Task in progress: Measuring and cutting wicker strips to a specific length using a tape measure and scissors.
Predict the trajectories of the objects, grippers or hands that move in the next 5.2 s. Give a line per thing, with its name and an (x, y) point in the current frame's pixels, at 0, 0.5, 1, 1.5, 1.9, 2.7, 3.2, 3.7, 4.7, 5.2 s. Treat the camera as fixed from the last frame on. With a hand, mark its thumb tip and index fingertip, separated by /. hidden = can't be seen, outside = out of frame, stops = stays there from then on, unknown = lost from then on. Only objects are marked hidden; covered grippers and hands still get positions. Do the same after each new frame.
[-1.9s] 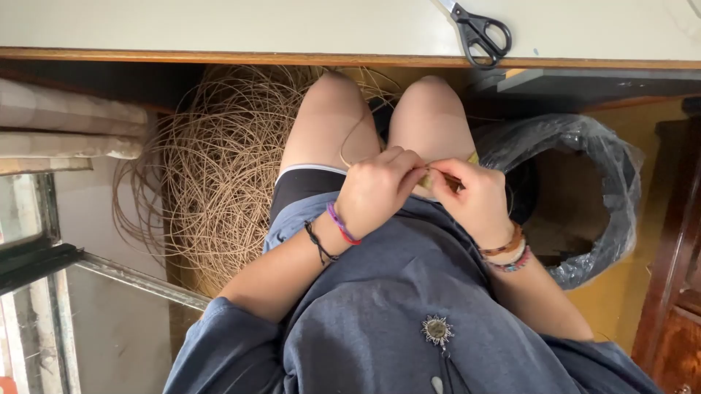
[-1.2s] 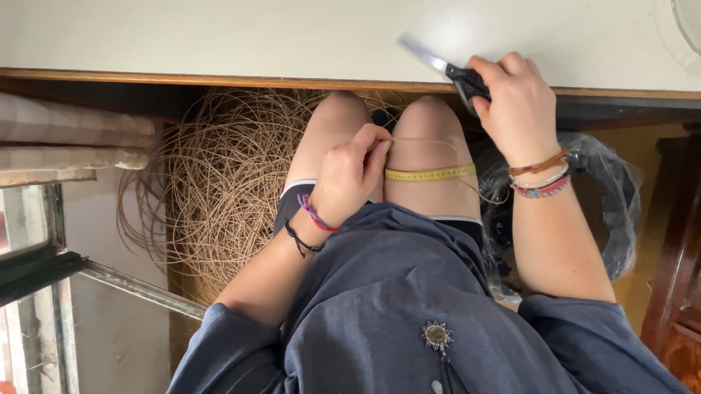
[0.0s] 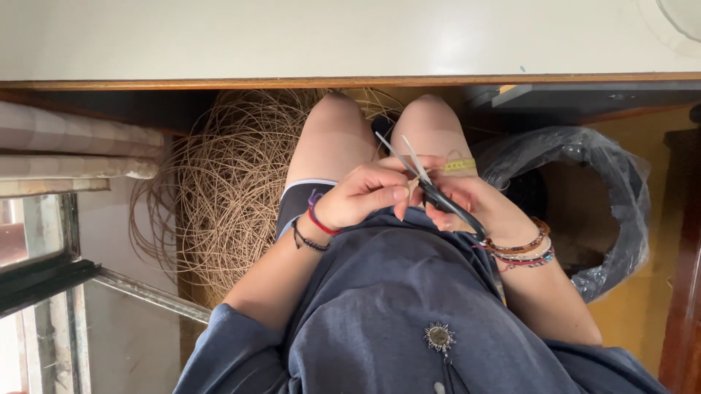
black-handled scissors: (428, 189) (443, 103) (428, 47) stops
bunch of wicker strips: (412, 186) (385, 130) (391, 112) (424, 119) (427, 134) (408, 168) (394, 166) (402, 205) (389, 157) (412, 183)
left hand: (410, 188)/(403, 214) (388, 135)/(396, 144) (393, 119)/(408, 121) (443, 117)/(457, 120) (436, 127)/(441, 134) (312, 120)/(275, 94) (381, 168)/(362, 185) (435, 211)/(428, 199) (310, 169)/(294, 178) (380, 197)/(387, 188)
right hand: (418, 223)/(418, 206) (447, 145)/(449, 90) (455, 58)/(449, 39) (471, 113)/(456, 121) (448, 149)/(439, 153) (480, 187)/(473, 192) (516, 179)/(504, 180) (441, 203)/(440, 204) (536, 184)/(524, 192) (495, 187)/(481, 187)

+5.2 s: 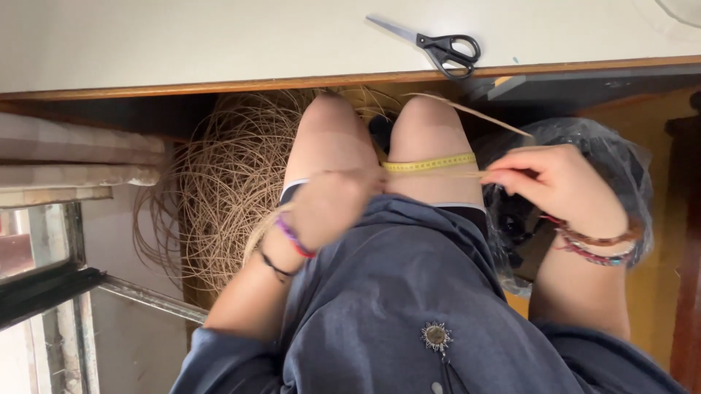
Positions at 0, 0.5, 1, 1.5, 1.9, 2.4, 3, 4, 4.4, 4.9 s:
black-handled scissors: (427, 43) (427, 43) (427, 43) (427, 43) (427, 43) (427, 43) (427, 43) (426, 41) (432, 64) (433, 167)
bunch of wicker strips: (411, 176) (390, 195) (393, 176) (387, 156) (387, 166) (396, 186) (369, 191) (353, 151) (350, 148) (362, 162)
left hand: (379, 191)/(386, 182) (435, 195)/(426, 183) (418, 217)/(393, 129) (311, 182)/(303, 183) (351, 182)/(347, 192) (411, 193)/(410, 170) (423, 201)/(412, 174) (374, 138)/(373, 150) (363, 141)/(370, 158) (387, 145)/(393, 162)
right hand: (494, 177)/(480, 177) (443, 189)/(439, 187) (440, 187)/(439, 186) (489, 167)/(485, 166) (461, 168)/(460, 168) (425, 182)/(423, 181) (410, 190)/(413, 189) (453, 59)/(444, 34) (464, 80)/(448, 56) (430, 197)/(420, 178)

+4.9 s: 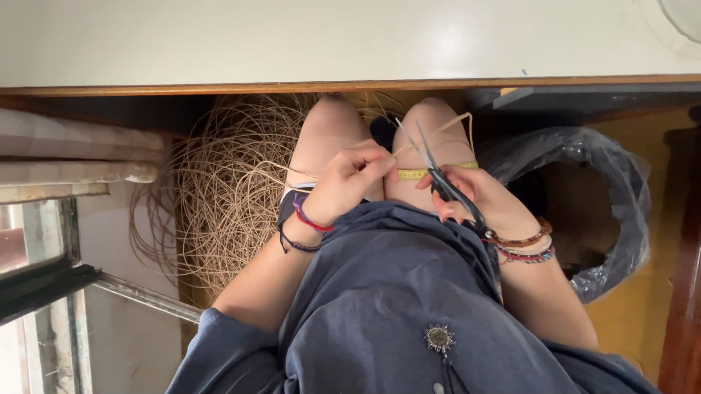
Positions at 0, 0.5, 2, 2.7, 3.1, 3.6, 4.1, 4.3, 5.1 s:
black-handled scissors: (439, 180) (433, 197) (427, 58) stops
bunch of wicker strips: (367, 172) (376, 212) (393, 124) (408, 133) (414, 163) (437, 178) (421, 161) (412, 166) (415, 177)
left hand: (393, 155)/(398, 173) (409, 203)/(411, 220) (395, 123)/(416, 118) (406, 129)/(427, 130) (410, 134)/(416, 135) (385, 179)/(387, 217) (376, 165)/(368, 162) (330, 164)/(331, 166) (405, 200)/(389, 142)
right hand: (435, 209)/(424, 188) (425, 225)/(429, 213) (424, 145)/(416, 140) (407, 152)/(399, 168) (415, 157)/(413, 178) (468, 184)/(454, 194) (506, 173)/(491, 174) (525, 169)/(509, 179) (484, 180)/(476, 172)

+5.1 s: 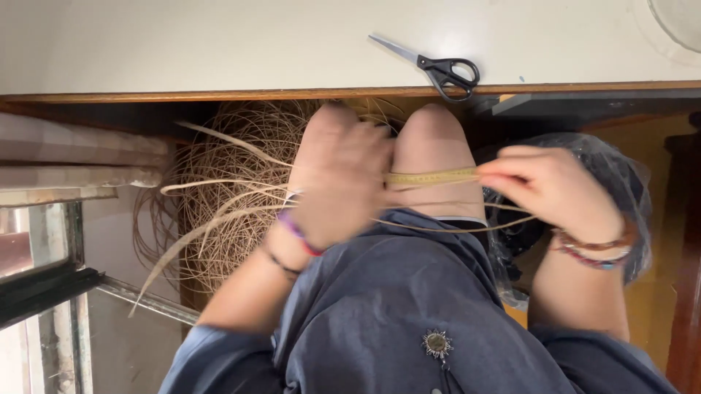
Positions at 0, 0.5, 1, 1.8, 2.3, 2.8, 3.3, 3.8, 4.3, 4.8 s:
bunch of wicker strips: (416, 178) (407, 158) (398, 151) (393, 153) (396, 158) (391, 178) (397, 176) (381, 165) (375, 176) (362, 185)
left hand: (406, 201)/(390, 144) (321, 166)/(311, 171) (367, 166)/(359, 175) (323, 162)/(307, 172) (345, 176)/(349, 180) (439, 190)/(430, 173) (410, 205)/(400, 136) (325, 180)/(324, 171) (361, 186)/(351, 180) (418, 174)/(407, 171)
right hand: (484, 182)/(477, 174) (525, 166)/(512, 161) (503, 158)/(490, 146) (522, 167)/(512, 153) (510, 168)/(502, 158) (442, 179)/(441, 180) (440, 180)/(438, 176) (473, 166)/(472, 162) (469, 170)/(464, 172) (427, 159)/(428, 161)

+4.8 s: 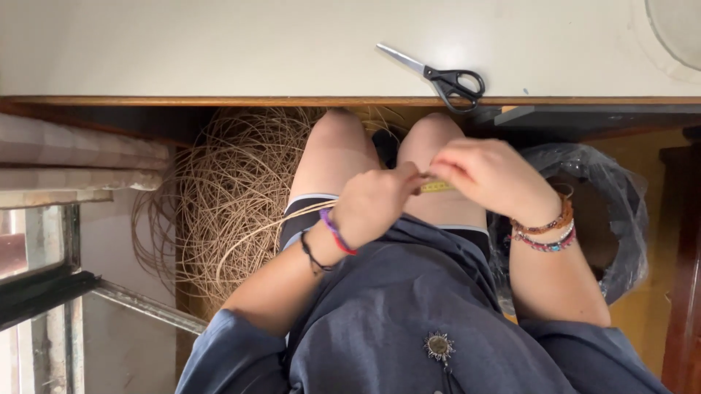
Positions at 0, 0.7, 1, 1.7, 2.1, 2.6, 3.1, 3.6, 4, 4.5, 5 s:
black-handled scissors: (434, 74) (462, 132) (440, 181) (440, 179) (445, 74) (435, 68) stops
bunch of wicker strips: (367, 194) (352, 153) (370, 168) (395, 184) (388, 166) (394, 131) (405, 138) (408, 159) (420, 156) (438, 184) (432, 195)
left hand: (423, 184)/(412, 181) (363, 147)/(367, 163) (390, 160)/(393, 173) (413, 186)/(418, 201) (398, 166)/(407, 178) (400, 132)/(414, 143) (409, 132)/(427, 135) (393, 121)/(413, 124) (350, 147)/(369, 145) (421, 191)/(427, 183) (460, 213)/(448, 171)
right hand: (433, 170)/(434, 172) (455, 163)/(454, 126) (443, 222)/(429, 200) (438, 211)/(434, 203) (463, 100)/(469, 70) (428, 154)/(423, 170) (412, 153)/(401, 166) (415, 167)/(413, 195) (467, 171)/(468, 188) (483, 185)/(480, 196) (470, 200)/(477, 207)

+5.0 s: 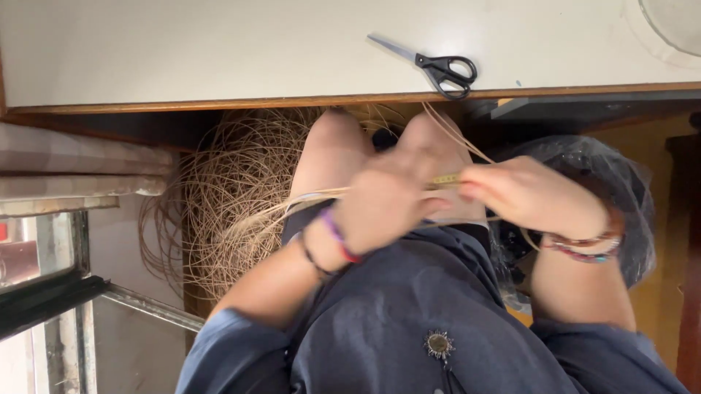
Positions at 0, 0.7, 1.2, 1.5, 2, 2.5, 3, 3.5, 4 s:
bunch of wicker strips: (427, 189) (423, 185) (403, 150) (426, 185) (403, 162) (399, 157) (409, 180) (414, 181) (390, 152)
left hand: (453, 205)/(439, 163) (453, 214)/(449, 158) (312, 172)/(292, 183) (455, 193)/(442, 177) (359, 183)/(364, 147) (315, 167)/(317, 170) (391, 187)/(404, 184) (426, 207)/(417, 146) (310, 167)/(303, 165)
right hand: (464, 193)/(471, 200) (454, 194)/(454, 198) (541, 163)/(531, 176) (459, 184)/(456, 187) (491, 173)/(480, 165) (547, 169)/(528, 167) (474, 185)/(465, 179) (428, 186)/(426, 182) (508, 159)/(503, 170)

